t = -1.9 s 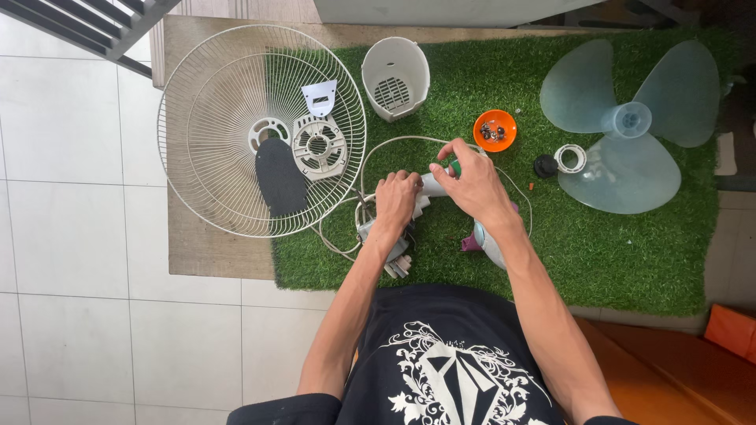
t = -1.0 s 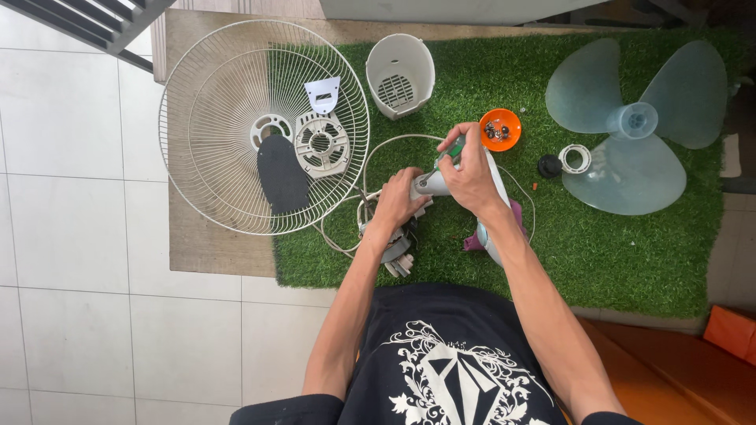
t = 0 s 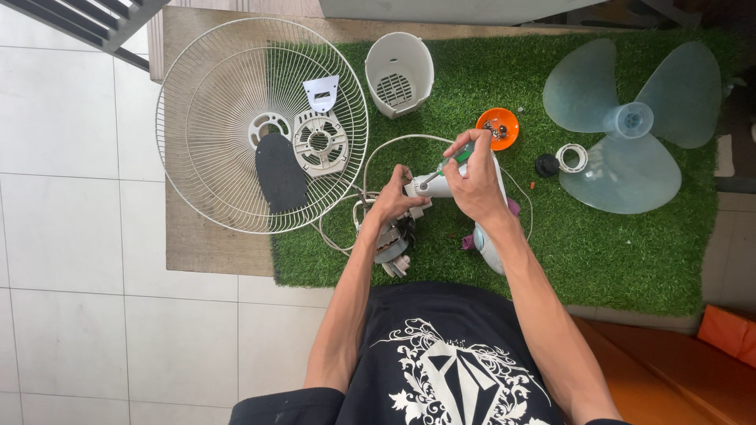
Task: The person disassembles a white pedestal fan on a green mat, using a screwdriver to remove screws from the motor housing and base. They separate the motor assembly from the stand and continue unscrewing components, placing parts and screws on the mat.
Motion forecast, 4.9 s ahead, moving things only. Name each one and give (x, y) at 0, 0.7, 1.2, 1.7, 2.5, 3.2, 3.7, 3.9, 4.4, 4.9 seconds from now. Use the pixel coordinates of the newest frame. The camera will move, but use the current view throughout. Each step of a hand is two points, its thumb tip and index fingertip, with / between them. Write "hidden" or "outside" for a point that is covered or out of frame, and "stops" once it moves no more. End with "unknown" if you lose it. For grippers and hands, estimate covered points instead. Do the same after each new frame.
green-handled screwdriver: (451, 163) (456, 169) (443, 178) (434, 177) (446, 180) (457, 194) (447, 199) (443, 205) (444, 205) (423, 249)
white fan stand: (496, 187) (492, 185) (488, 171) (486, 171) (485, 173) (477, 168) (481, 171) (480, 172) (482, 173) (485, 182)
left hand: (428, 202)/(408, 176) (421, 201)/(422, 175) stops
right hand: (449, 161)/(462, 143) (451, 172)/(464, 154) (430, 192)/(432, 157) (429, 186)/(427, 150) (436, 188)/(441, 168) (463, 192)/(480, 184) (453, 206)/(464, 198) (450, 215)/(444, 195) (462, 221)/(451, 185) (416, 239)/(434, 233)

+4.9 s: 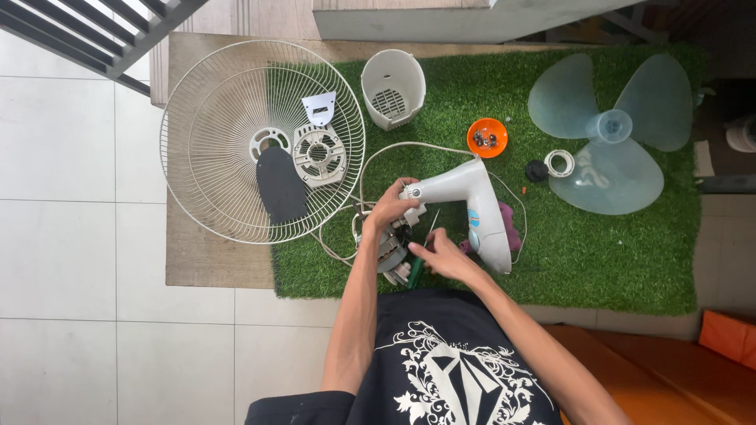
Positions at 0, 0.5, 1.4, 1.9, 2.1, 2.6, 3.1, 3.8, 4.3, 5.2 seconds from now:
green-handled screwdriver: (421, 257) (420, 263) (420, 259) (439, 252) (445, 242) (447, 234) (447, 233) (448, 232) (439, 222) (453, 240)
white fan stand: (477, 191) (479, 189) (473, 188) (457, 188) (434, 165) (427, 155) (429, 154) (428, 154) (439, 164) (447, 162)
fan motor assembly: (391, 248) (392, 251) (375, 239) (384, 249) (384, 244) (386, 243) (388, 242) (388, 242) (387, 245) (380, 244)
left hand: (417, 206)/(417, 184) (416, 195)/(414, 186) (419, 216)/(413, 180) (409, 210)/(404, 188) (407, 202)/(402, 183) (407, 202)/(400, 184) (407, 203)/(400, 184) (409, 201)/(401, 183) (407, 207)/(392, 173) (398, 180)/(393, 175)
right hand: (413, 247)/(431, 242) (421, 260)/(423, 246) (416, 252)/(433, 235) (433, 238)/(428, 229) (444, 247)/(440, 232) (441, 236)/(438, 222) (442, 237)/(439, 222) (441, 234)/(439, 222) (432, 221)/(428, 211) (450, 246)/(450, 224)

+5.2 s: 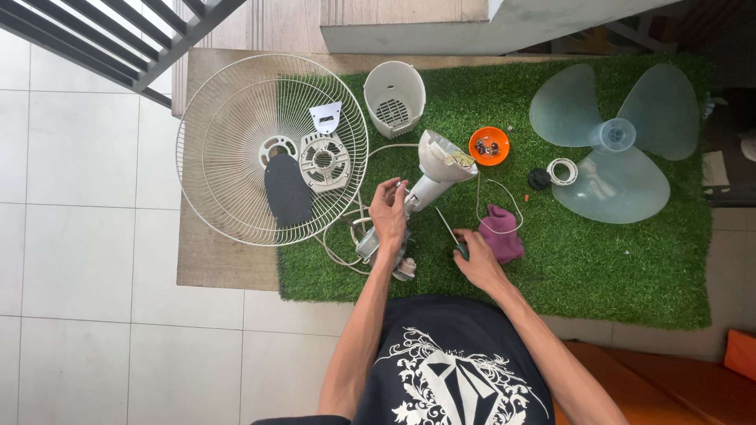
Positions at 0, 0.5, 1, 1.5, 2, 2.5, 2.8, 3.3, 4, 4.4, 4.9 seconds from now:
white fan stand: (442, 165) (442, 165) (442, 165) (442, 165) (442, 165) (450, 165) (449, 169) (483, 193) (505, 243) (500, 243) (512, 245)
fan motor assembly: (380, 246) (380, 246) (380, 246) (380, 246) (380, 246) (393, 253) (383, 252) (389, 261) stops
long metal bolt: (399, 184) (443, 218) (471, 213) (488, 167) (483, 161) hidden hidden hidden hidden hidden hidden
left hand: (403, 185)/(398, 180) (438, 214)/(439, 210) (464, 212)/(463, 206) (495, 194)/(480, 172) (490, 207)/(490, 192) (422, 222)/(407, 195) (413, 219)/(405, 199) (417, 232)/(420, 218) (412, 205)/(413, 211) (426, 205)/(422, 204) (439, 217)/(435, 219)
right hand: (455, 251)/(456, 228) (454, 224)/(449, 216) (483, 217)/(478, 212) (497, 171)/(495, 170) (496, 164)/(494, 161) (453, 197)/(470, 162) (457, 186)/(465, 170) (472, 193)/(490, 184) (503, 233)/(519, 222) (496, 236)/(513, 226) (498, 244)/(515, 229)

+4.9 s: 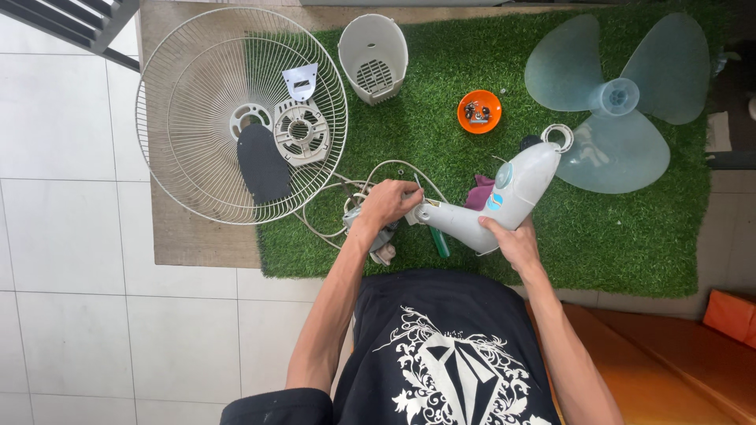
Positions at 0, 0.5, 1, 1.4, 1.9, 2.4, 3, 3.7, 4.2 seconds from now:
white fan stand: (496, 221) (500, 219) (505, 208) (506, 210) (526, 211) (547, 227) (564, 242) (536, 235) (536, 235)
fan motor assembly: (373, 234) (374, 231) (372, 231) (373, 232) (369, 232) (371, 231) (372, 224) (367, 222) (365, 207)
left hand: (421, 192)/(418, 194) (418, 190)/(414, 192) (420, 196)/(416, 193) (419, 199)/(416, 196) (415, 198)/(413, 194) (414, 199)/(409, 201) (430, 210)/(417, 215) (428, 205)/(419, 210) (413, 214)/(399, 183)
right hand: (483, 220)/(502, 202) (487, 217)/(493, 209) (494, 207)/(503, 187) (495, 210)/(500, 193) (515, 214)/(523, 184) (540, 224)/(547, 207) (557, 241)/(562, 227) (462, 187)/(467, 171) (406, 176)/(407, 166)

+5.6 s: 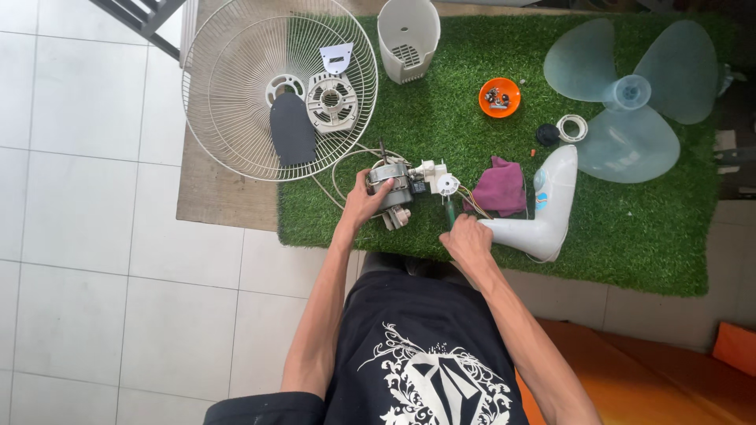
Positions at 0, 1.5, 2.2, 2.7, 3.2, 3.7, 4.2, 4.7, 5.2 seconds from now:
green-handled screwdriver: (449, 210) (455, 165) (443, 168) (480, 159) (466, 156) (458, 161) (463, 161) (445, 143) (460, 144)
fan motor assembly: (391, 187) (420, 174) (425, 182) (409, 176) (415, 178) stops
left hand: (391, 183)/(368, 171) (415, 159)/(397, 152) (436, 184)/(425, 161) (409, 174)/(407, 160) (422, 182)/(418, 168) (425, 180)/(420, 166) (426, 180)/(421, 166) (428, 175)/(424, 163) (433, 177)/(420, 162)
right hand: (447, 234)/(464, 224) (424, 190)/(441, 195) (429, 197)/(446, 185) (487, 181)/(497, 173) (471, 153)/(479, 158) (461, 163)/(468, 165) (469, 162)/(476, 166) (433, 160)/(454, 139) (448, 155)/(454, 141)

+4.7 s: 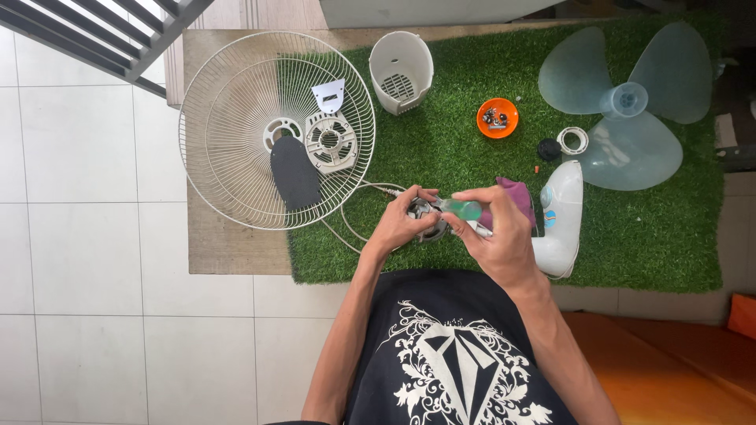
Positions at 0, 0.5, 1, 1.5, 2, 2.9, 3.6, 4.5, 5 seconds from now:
green-handled screwdriver: (457, 209) (472, 205) (478, 217) (475, 215) (477, 218) (449, 205) (455, 201) (449, 198) (456, 192)
fan motor assembly: (425, 218) (429, 218) (437, 223) (441, 223) (436, 221) stops
left hand: (437, 216)/(431, 202) (442, 217)/(427, 201) (451, 230)/(443, 207) (453, 230)/(442, 210) (451, 222)/(438, 205) (447, 226)/(440, 197) (446, 220)/(430, 200) stops
right hand: (444, 218)/(464, 195) (458, 208)/(464, 196) (455, 209)/(467, 214) (453, 218)/(471, 204) (457, 216)/(480, 204) (444, 218)/(443, 180) (443, 217)/(445, 192) (445, 214)/(437, 188) (447, 202)/(452, 172)

